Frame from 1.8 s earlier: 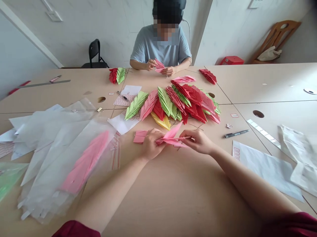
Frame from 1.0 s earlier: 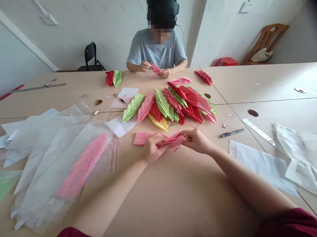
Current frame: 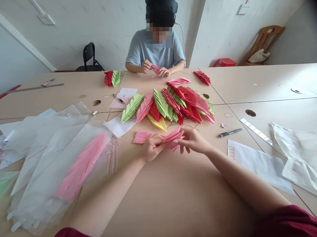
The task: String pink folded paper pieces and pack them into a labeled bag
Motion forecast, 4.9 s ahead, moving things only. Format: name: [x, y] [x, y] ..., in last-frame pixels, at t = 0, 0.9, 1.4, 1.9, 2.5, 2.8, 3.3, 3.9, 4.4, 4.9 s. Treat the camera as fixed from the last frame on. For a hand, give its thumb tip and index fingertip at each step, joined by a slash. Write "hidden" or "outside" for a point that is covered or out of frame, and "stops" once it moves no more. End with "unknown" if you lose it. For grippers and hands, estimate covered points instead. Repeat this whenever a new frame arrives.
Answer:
pink folded paper leaf: [167, 139] [163, 138] [163, 134] [165, 137] [163, 135] [166, 136] [167, 138] [166, 139] [158, 134] [157, 136]
left hand: [170, 143]/[166, 150] [165, 142]/[155, 139] [161, 136]/[154, 139] [164, 140]/[157, 140] [158, 134]/[157, 139] [160, 136]/[158, 141] [163, 138]/[159, 142] [164, 141]/[160, 142] [157, 137]/[152, 130] [157, 138]/[151, 130]
right hand: [175, 141]/[172, 138] [180, 143]/[180, 146] [188, 126]/[190, 133] [187, 125]/[191, 131] [186, 126]/[192, 133] [189, 124]/[193, 131] [188, 124]/[194, 133] [186, 125]/[196, 134] [182, 132]/[191, 141] [184, 140]/[180, 136]

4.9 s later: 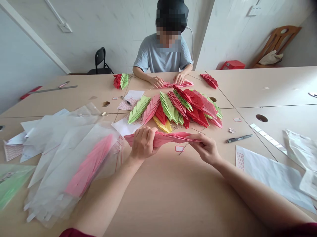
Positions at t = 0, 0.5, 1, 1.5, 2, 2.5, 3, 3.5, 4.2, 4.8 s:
pink folded paper leaf: [162, 138] [161, 139] [161, 139] [161, 139] [162, 139] [169, 144] [168, 142] [169, 142] [168, 146] [172, 138]
left hand: [163, 140]/[157, 131] [161, 141]/[155, 131] [162, 141]/[156, 131] [164, 141]/[156, 131] [166, 142]/[159, 130] [176, 149]/[170, 133] [174, 148]/[169, 135] [174, 151]/[168, 145] [169, 137]/[167, 139] [173, 143]/[179, 139]
right hand: [189, 143]/[186, 139] [190, 143]/[185, 140] [190, 143]/[182, 137] [190, 143]/[182, 143] [190, 141]/[184, 140] [191, 137]/[186, 132] [191, 135]/[184, 132] [197, 133]/[193, 134] [208, 127]/[205, 129] [182, 129]/[184, 133]

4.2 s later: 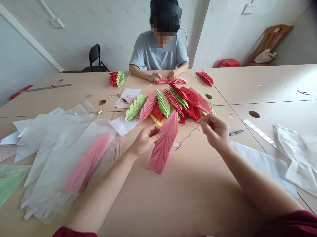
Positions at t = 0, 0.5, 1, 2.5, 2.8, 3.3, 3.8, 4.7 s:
pink folded paper leaf: [164, 142] [168, 134] [169, 131] [159, 134] [147, 126] [141, 124] [150, 124] [160, 124]
left hand: [165, 133]/[163, 136] [169, 138]/[175, 135] [170, 140]/[179, 141] [159, 127]/[164, 129] [143, 118]/[150, 122] [135, 117]/[140, 116] [140, 120]/[156, 117] unknown
right hand: [202, 123]/[200, 125] [177, 125]/[179, 129] unknown

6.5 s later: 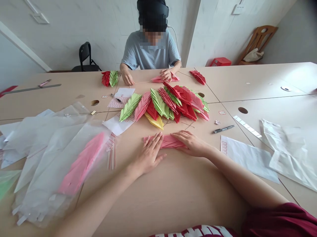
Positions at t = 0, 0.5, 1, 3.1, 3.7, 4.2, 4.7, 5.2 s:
pink folded paper leaf: [166, 141] [165, 141] [168, 141] [204, 137] [215, 150] [204, 144] [190, 145] [183, 142]
translucent plastic bag with pink paper: [83, 163] [83, 163] [83, 163] [105, 135] [152, 156] [152, 157] [156, 157] [158, 157]
left hand: [166, 154]/[165, 136] [175, 163]/[170, 137] [179, 169]/[170, 137] [91, 154]/[90, 147] [151, 146]/[151, 146] [153, 141]/[151, 147] [158, 141]/[155, 147] [160, 141]/[157, 144]
right hand: [177, 148]/[170, 135] [173, 153]/[167, 134] [167, 158]/[167, 133] [208, 135]/[202, 133] [216, 155]/[206, 145] [206, 144]/[200, 141] [193, 143]/[186, 142] [202, 139]/[202, 137]

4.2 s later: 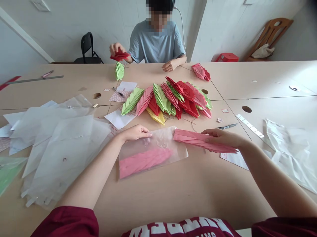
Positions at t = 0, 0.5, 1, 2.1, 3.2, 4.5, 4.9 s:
pink folded paper leaf: [204, 141] [190, 141] [183, 139] [165, 139] [157, 138] stops
translucent plastic bag with pink paper: [152, 151] [155, 152] [158, 152] [163, 147] [163, 146] stops
left hand: [154, 136]/[151, 142] [158, 136]/[155, 142] [160, 136]/[157, 140] [165, 157]/[166, 138] stops
right hand: [206, 141]/[200, 138] [193, 140]/[186, 138] [203, 136]/[202, 134] [184, 140]/[184, 137] [181, 139]/[179, 132] [184, 153]/[189, 158] [186, 153]/[188, 161]

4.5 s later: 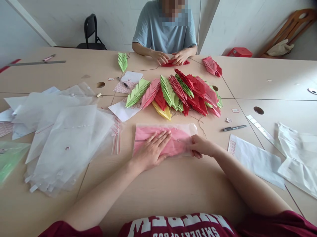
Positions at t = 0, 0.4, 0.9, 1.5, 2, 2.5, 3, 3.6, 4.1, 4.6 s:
left hand: [170, 155]/[173, 136] [170, 154]/[171, 135] [170, 153]/[175, 137] [172, 155]/[177, 139] [157, 142]/[165, 132] [160, 140]/[159, 126] [162, 144]/[161, 128] [159, 150]/[149, 127] [176, 147]/[174, 128] [174, 146]/[173, 127]
right hand: [189, 150]/[194, 156] [191, 151]/[193, 159] [186, 147]/[191, 154] [191, 133]/[190, 133] [161, 148]/[162, 127] [161, 149]/[162, 127] [165, 153]/[164, 129] [174, 153]/[174, 130] [174, 153]/[173, 130] [173, 153]/[174, 127]

